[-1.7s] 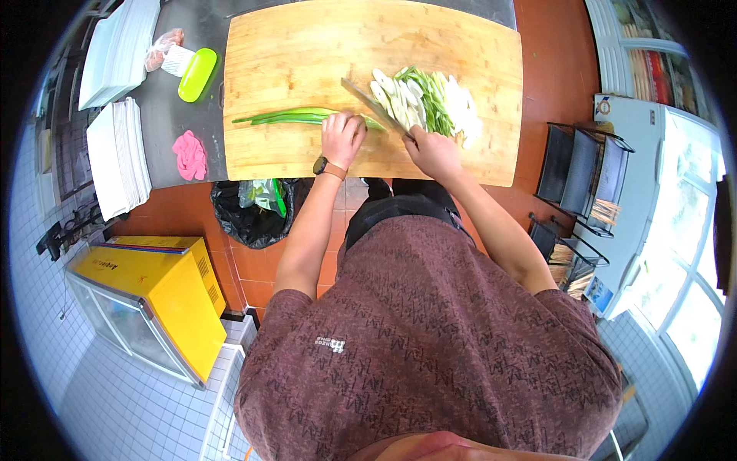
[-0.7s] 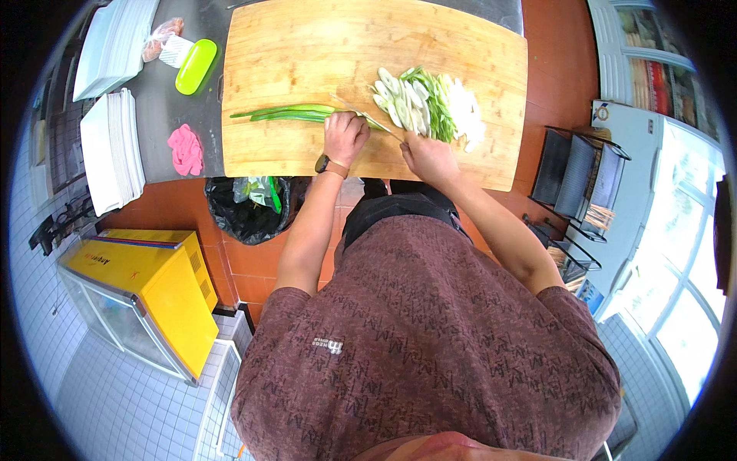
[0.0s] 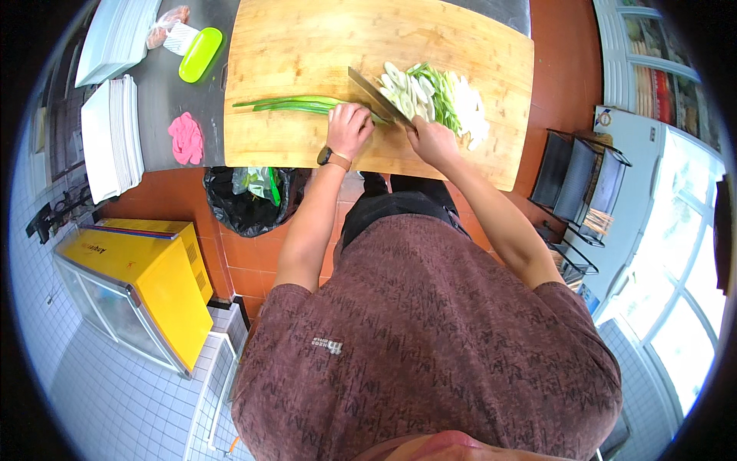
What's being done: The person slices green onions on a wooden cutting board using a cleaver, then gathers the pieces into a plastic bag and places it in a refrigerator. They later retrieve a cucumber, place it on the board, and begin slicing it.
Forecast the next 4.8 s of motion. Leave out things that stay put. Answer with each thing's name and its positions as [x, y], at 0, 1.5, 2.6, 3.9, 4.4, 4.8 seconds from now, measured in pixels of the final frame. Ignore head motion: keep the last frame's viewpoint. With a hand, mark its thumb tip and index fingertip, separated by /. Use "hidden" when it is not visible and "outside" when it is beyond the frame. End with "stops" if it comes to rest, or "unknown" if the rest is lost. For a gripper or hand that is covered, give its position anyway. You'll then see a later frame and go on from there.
steel cleaver: [379, 96] [398, 108] [377, 122] [368, 104] [382, 136] [371, 100]
left hand: [368, 121]/[368, 113] [352, 119]/[354, 108] [363, 128]/[368, 121] [362, 128]/[365, 123] [360, 126]/[362, 124] [357, 123]/[359, 121]
right hand: [408, 128]/[416, 129] [424, 144]/[432, 143] [410, 153]/[422, 155] [395, 136]/[407, 138] [411, 170]/[421, 172] [394, 133]/[405, 137]

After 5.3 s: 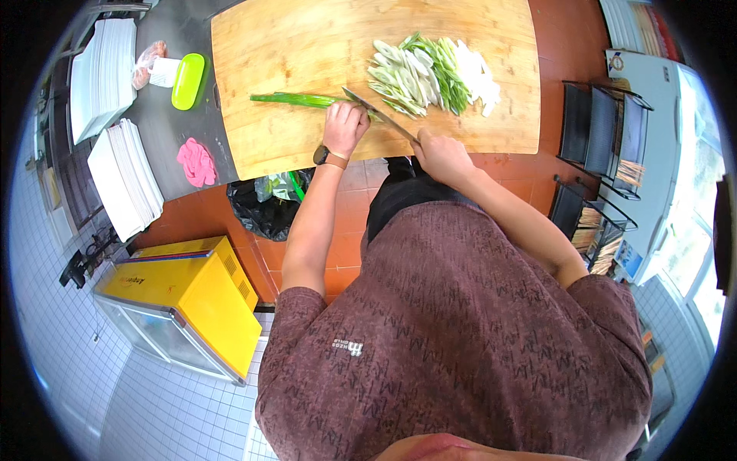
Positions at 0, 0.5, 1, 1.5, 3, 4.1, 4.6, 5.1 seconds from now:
steel cleaver: [378, 114] [379, 85] [369, 111] [352, 102] [367, 82] [355, 110] [346, 109] [320, 89]
green onion stalk: [313, 100] [312, 98] [307, 98] [304, 98] [302, 100] [294, 100] stops
left hand: [363, 112]/[363, 109] [362, 110]/[358, 105] [358, 112]/[355, 108] [357, 114]/[355, 111] [340, 108]/[338, 104] [334, 114]/[334, 107] stops
right hand: [412, 144]/[423, 141] [408, 117]/[419, 118] [409, 142]/[419, 140] [381, 129]/[391, 124] [395, 120]/[406, 118] [387, 130]/[398, 126] [377, 135]/[389, 132] [354, 116]/[367, 113]

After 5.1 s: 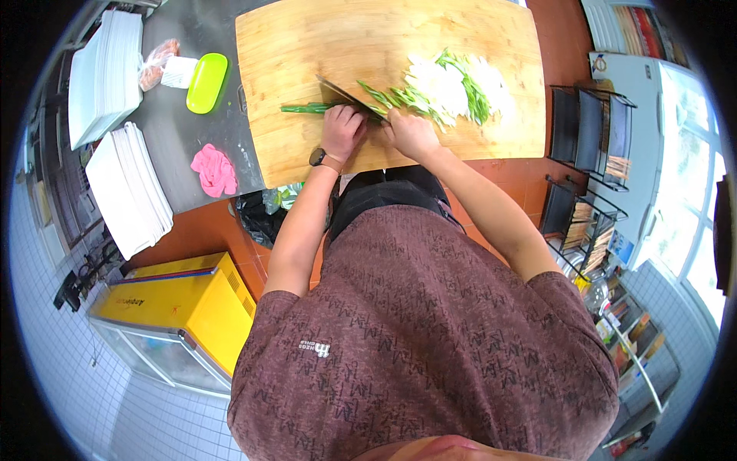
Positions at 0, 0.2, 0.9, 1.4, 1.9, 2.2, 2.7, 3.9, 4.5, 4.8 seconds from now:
steel cleaver: [352, 99] [377, 102] [349, 105] [359, 116] [354, 96] [356, 117] [344, 100] [339, 104] [345, 86] [331, 110]
green onion stalk: [322, 108] [325, 107] [318, 108] [315, 107] [316, 105] [313, 107] [310, 106] [306, 105] [310, 104] [300, 108]
left hand: [365, 124]/[365, 115] [363, 123]/[366, 115] [357, 124]/[358, 115] [352, 124]/[351, 114] [350, 119]/[351, 114] [347, 120]/[345, 112] [344, 121]/[343, 113] [334, 116]/[332, 111] [330, 116]/[329, 109] [325, 120]/[323, 113]
right hand: [387, 127]/[398, 124] [406, 132]/[415, 131] [386, 139]/[397, 132] [390, 146]/[401, 143] [386, 127]/[393, 125] [387, 142]/[397, 139] [376, 127]/[384, 124] [370, 133]/[381, 132] [369, 117]/[378, 116] [365, 140]/[375, 135]

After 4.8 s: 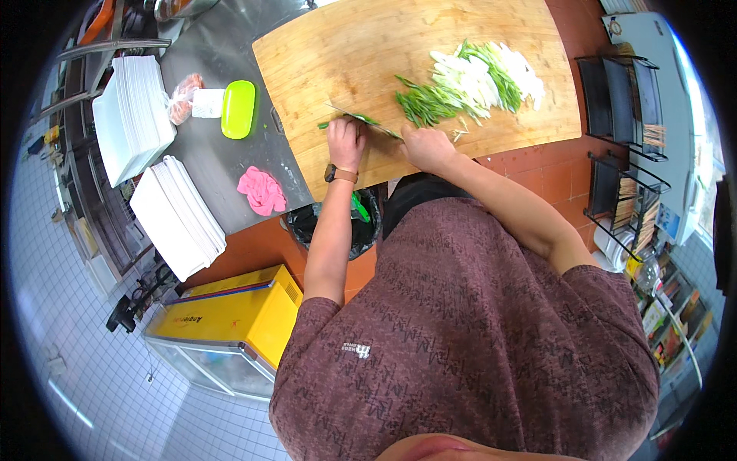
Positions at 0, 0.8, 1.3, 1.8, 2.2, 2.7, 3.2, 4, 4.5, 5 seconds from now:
steel cleaver: [365, 120] [380, 101] [384, 125] [374, 120] [360, 114] [381, 111] [387, 126] [385, 125] [390, 96] [367, 123]
green onion stalk: [334, 122] [358, 118] [353, 119] [359, 119] [359, 118] [371, 119] hidden hidden [366, 123] [349, 130]
left hand: [361, 130]/[358, 124] [381, 125]/[379, 120] [377, 130]/[373, 124] [371, 129]/[368, 122] [370, 128]/[368, 122] [379, 130]/[376, 124] [376, 132]/[375, 125] [370, 130]/[367, 124] [367, 132]/[364, 127] [347, 132]/[343, 132]
right hand: [403, 145]/[412, 139] [416, 126]/[427, 126] [415, 146]/[425, 139] [412, 137]/[422, 132] [397, 132]/[407, 127] [419, 134]/[429, 129] [421, 141]/[429, 134] [427, 140]/[435, 132] [421, 123]/[433, 122] [406, 142]/[419, 140]

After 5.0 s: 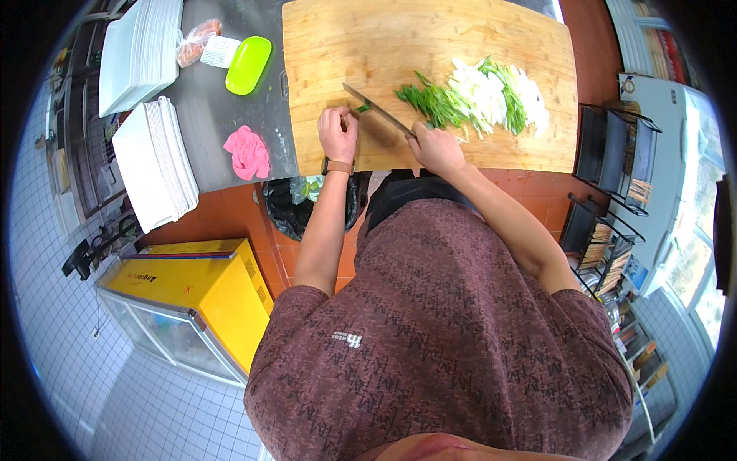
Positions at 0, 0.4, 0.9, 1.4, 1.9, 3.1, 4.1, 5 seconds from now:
steel cleaver: [375, 108] [370, 113] [457, 85] [512, 73] [519, 88] [539, 74] stops
pile of sliced green onions: [477, 98] [477, 98] [505, 97] [488, 98] stops
left hand: [352, 113]/[348, 112] [358, 115]/[353, 112] [359, 116]/[357, 111] [334, 138]/[331, 135] [303, 199]/[302, 200] [475, 105]/[470, 100] [327, 224]/[318, 225] [526, 202]/[510, 203]
right hand: [408, 137]/[420, 138] [400, 141]/[411, 139] [467, 120]/[474, 126] [525, 122]/[530, 118] [558, 125]/[563, 116] [554, 130]/[556, 122] [580, 154]/[581, 146] [604, 192]/[597, 189]

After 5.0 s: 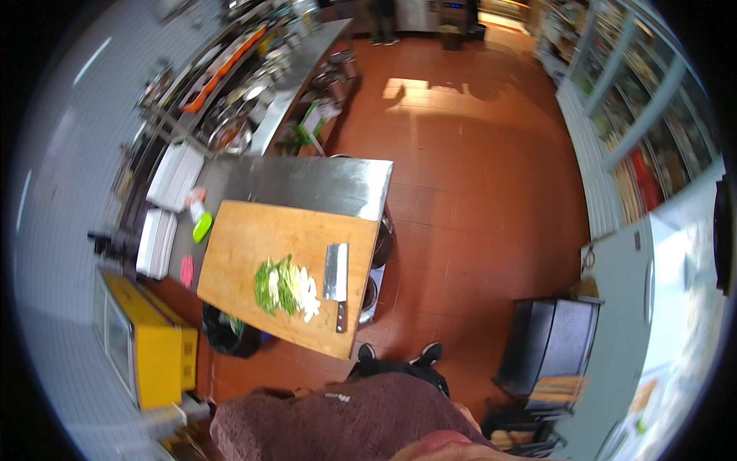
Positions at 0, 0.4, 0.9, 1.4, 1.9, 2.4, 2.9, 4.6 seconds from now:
clear plastic bag: hidden hidden hidden hidden hidden hidden [295, 12] [387, 6]
left hand: [330, 382]/[324, 380] [377, 356]/[371, 358] [380, 220]/[377, 227] [388, 127]/[387, 134] [367, 80]/[368, 83] [344, 65]/[347, 68] [347, 45]/[351, 49] [379, 6]/[381, 7]
right hand: [455, 395]/[453, 392] [492, 270]/[492, 267] [530, 231]/[528, 240] [475, 112]/[475, 120] [383, 18]/[384, 23] [315, 9]/[316, 13] [295, 16]/[297, 17] [374, 9]/[372, 10]

